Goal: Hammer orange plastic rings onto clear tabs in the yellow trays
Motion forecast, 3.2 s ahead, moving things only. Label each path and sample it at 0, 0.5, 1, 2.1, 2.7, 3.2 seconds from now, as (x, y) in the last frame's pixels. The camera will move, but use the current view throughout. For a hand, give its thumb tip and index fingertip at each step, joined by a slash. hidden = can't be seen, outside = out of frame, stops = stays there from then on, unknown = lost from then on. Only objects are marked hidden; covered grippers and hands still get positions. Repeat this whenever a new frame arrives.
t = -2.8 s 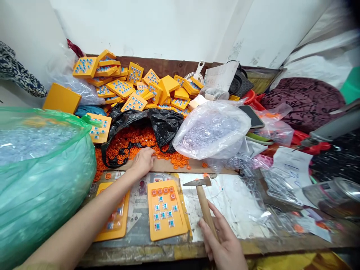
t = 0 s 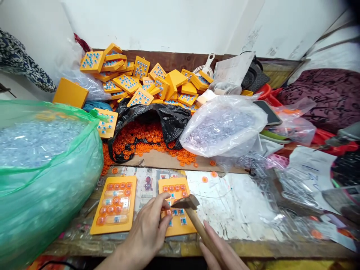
wooden-handled hammer: hidden hidden (211, 212) (219, 214) stops
left hand: (166, 215)/(171, 200) (165, 213)/(165, 194) (165, 213)/(167, 192) (178, 232)/(162, 181) (181, 236)/(163, 181) (181, 236)/(164, 181)

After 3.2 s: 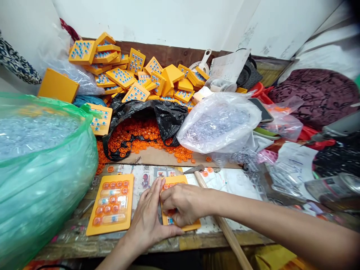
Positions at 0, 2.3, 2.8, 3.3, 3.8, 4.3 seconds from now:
right hand: (176, 218)/(172, 217) (248, 129)/(245, 128) (296, 96)/(301, 87) unknown

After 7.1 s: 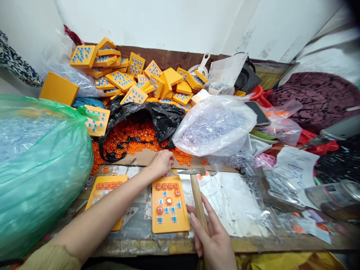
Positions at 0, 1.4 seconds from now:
wooden-handled hammer: (199, 204) (214, 209)
left hand: (178, 160)/(176, 156) (164, 178)/(166, 168)
right hand: (193, 211)/(202, 194) (207, 220)/(216, 203)

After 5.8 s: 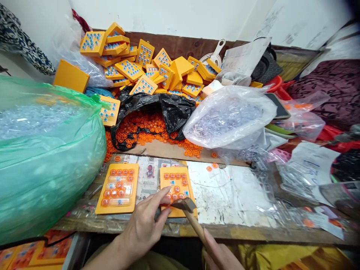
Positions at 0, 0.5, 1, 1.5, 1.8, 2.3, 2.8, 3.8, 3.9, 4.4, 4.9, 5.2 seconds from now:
wooden-handled hammer: hidden (211, 220) (212, 188) (213, 188) (221, 192) (198, 204) (208, 203) (207, 194) (202, 191) (205, 205) stops
yellow plastic tray with blue tabs: (177, 192) (177, 193) (177, 192) (177, 192) (177, 192) (177, 192) (177, 192) (177, 193) (177, 192) (176, 194) (178, 199) (176, 196)
orange plastic ring: (177, 189) (177, 189) (177, 189) (177, 189) (177, 189) (177, 189) (177, 189) (177, 189) (177, 189) (178, 190) (179, 197) hidden
orange plastic ring: (175, 197) (175, 197) (175, 197) (175, 197) (175, 197) (175, 197) (175, 197) (175, 197) (175, 197) (174, 198) (175, 205) hidden
orange plastic ring: (182, 197) (182, 197) (182, 197) (182, 197) (182, 197) (182, 197) (182, 197) (182, 197) (182, 197) (181, 201) (183, 207) hidden
orange plastic ring: hidden (169, 207) (169, 206) (169, 206) (169, 206) (169, 206) (169, 206) (169, 206) (169, 206) (165, 205) (167, 214) (168, 217)
clear plastic strip: hidden hidden hidden hidden hidden (177, 214) (166, 188) hidden hidden hidden (217, 174) (174, 191)
left hand: (166, 207)/(171, 187) (164, 207)/(168, 189) (78, 138)/(76, 115) (63, 137)/(59, 133) (116, 159)/(117, 153) (183, 223)/(183, 204) (166, 193)/(168, 181) (167, 185)/(159, 171) (171, 188)/(160, 172) (176, 185)/(166, 172) (174, 195)/(173, 180) (174, 194)/(174, 177)

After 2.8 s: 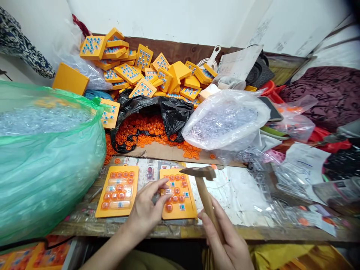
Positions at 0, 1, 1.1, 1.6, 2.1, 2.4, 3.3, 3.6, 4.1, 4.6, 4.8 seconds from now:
wooden-handled hammer: (208, 204) (206, 195) (202, 192) (205, 206) stops
yellow plastic tray with blue tabs: (177, 194) (177, 195) (177, 194) (176, 196) (178, 201) (176, 198) (174, 193) (172, 189) (164, 190) stops
orange plastic ring: (177, 191) (177, 191) (177, 191) (178, 192) (179, 198) hidden hidden hidden (167, 188) stops
orange plastic ring: (168, 199) (168, 199) hidden hidden hidden hidden hidden hidden (158, 197) stops
orange plastic ring: (175, 198) (175, 198) (175, 199) (174, 200) (176, 207) hidden hidden hidden (165, 196) stops
orange plastic ring: (182, 198) (182, 198) (182, 199) (181, 203) (184, 209) hidden hidden hidden (172, 194) stops
orange plastic ring: (169, 208) (169, 208) (169, 208) (165, 207) (168, 216) (169, 219) hidden hidden (161, 207) stops
clear plastic strip: (166, 191) hidden hidden hidden (215, 176) (174, 192) (175, 189) (196, 194) (297, 188) hidden hidden
left hand: (166, 195)/(168, 183) (168, 187)/(159, 174) (171, 190)/(160, 174) (176, 187)/(166, 174) (175, 197)/(173, 181) (175, 196)/(175, 179) (169, 187)/(166, 175) (165, 182)/(162, 173) (156, 184)/(152, 171) (157, 183)/(153, 173) (156, 183)/(153, 174)
right hand: (205, 216)/(204, 196) (200, 192)/(196, 178) (199, 194)/(189, 183) (231, 181)/(228, 172) (215, 179)/(214, 171) (180, 194)/(173, 189) (178, 195)/(179, 187) (193, 196)/(195, 200) (281, 178)/(283, 178) (308, 174)/(310, 176) (261, 171)/(253, 165)

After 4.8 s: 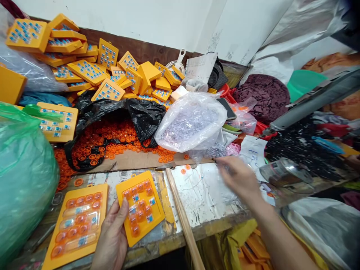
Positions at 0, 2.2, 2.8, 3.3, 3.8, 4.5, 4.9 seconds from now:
yellow plastic tray with blue tabs: (140, 206) hidden (149, 196) (148, 201) (149, 202) (155, 205) (150, 209)
orange plastic ring: (142, 204) hidden (149, 192) (148, 199) (149, 200) hidden hidden
orange plastic ring: (133, 218) hidden (141, 206) (139, 212) (139, 212) (145, 215) (143, 219)
orange plastic ring: (141, 214) hidden (147, 203) (146, 208) (147, 210) (152, 214) (150, 218)
orange plastic ring: (148, 211) hidden (155, 200) (154, 207) (155, 208) (156, 212) (156, 216)
orange plastic ring: (136, 229) hidden (141, 215) (140, 222) (140, 223) (144, 228) (142, 235)
orange plastic ring: hidden hidden (170, 185) (189, 159) hidden hidden hidden
clear plastic strip: hidden hidden hidden hidden hidden (153, 199) (146, 202)
right hand: (225, 166)/(218, 161) (209, 143)/(209, 143) (170, 183)/(168, 181) (202, 163)/(200, 157) (206, 183)/(205, 177) (165, 196)/(161, 190) (159, 197)/(150, 195)

